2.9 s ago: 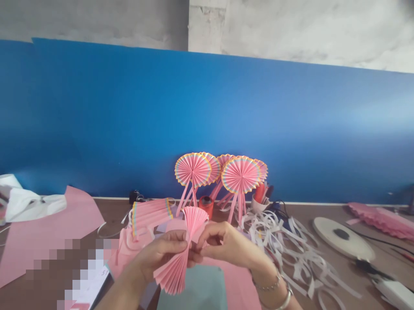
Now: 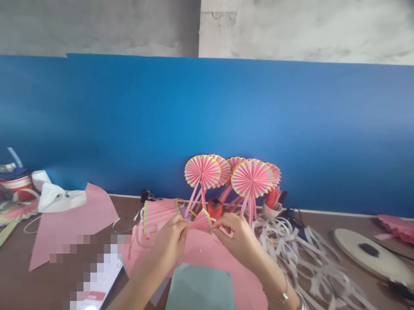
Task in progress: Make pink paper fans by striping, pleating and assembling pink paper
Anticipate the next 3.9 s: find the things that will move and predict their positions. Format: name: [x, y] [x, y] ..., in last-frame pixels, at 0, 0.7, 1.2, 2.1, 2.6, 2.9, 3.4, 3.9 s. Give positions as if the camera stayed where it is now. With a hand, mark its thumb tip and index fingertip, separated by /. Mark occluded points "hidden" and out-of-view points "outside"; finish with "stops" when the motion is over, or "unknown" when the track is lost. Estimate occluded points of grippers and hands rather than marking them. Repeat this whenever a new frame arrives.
pleated pink paper fan: [196, 226] [210, 259] [225, 277] [192, 221] [193, 221] [198, 223] [212, 260] [228, 283]
left hand: [188, 228]/[197, 230] [195, 253]/[204, 262] [210, 269]/[213, 275] [189, 225]/[188, 226] [190, 226]/[188, 228] [187, 231]/[191, 233] [194, 256]/[203, 264] [207, 275]/[211, 277]
right hand: [217, 229]/[214, 234] [211, 234]/[210, 240] [214, 233]/[215, 238] [213, 236]/[211, 245] [220, 233]/[217, 242] [216, 235]/[215, 249] [214, 240]/[216, 257] [215, 246]/[214, 251]

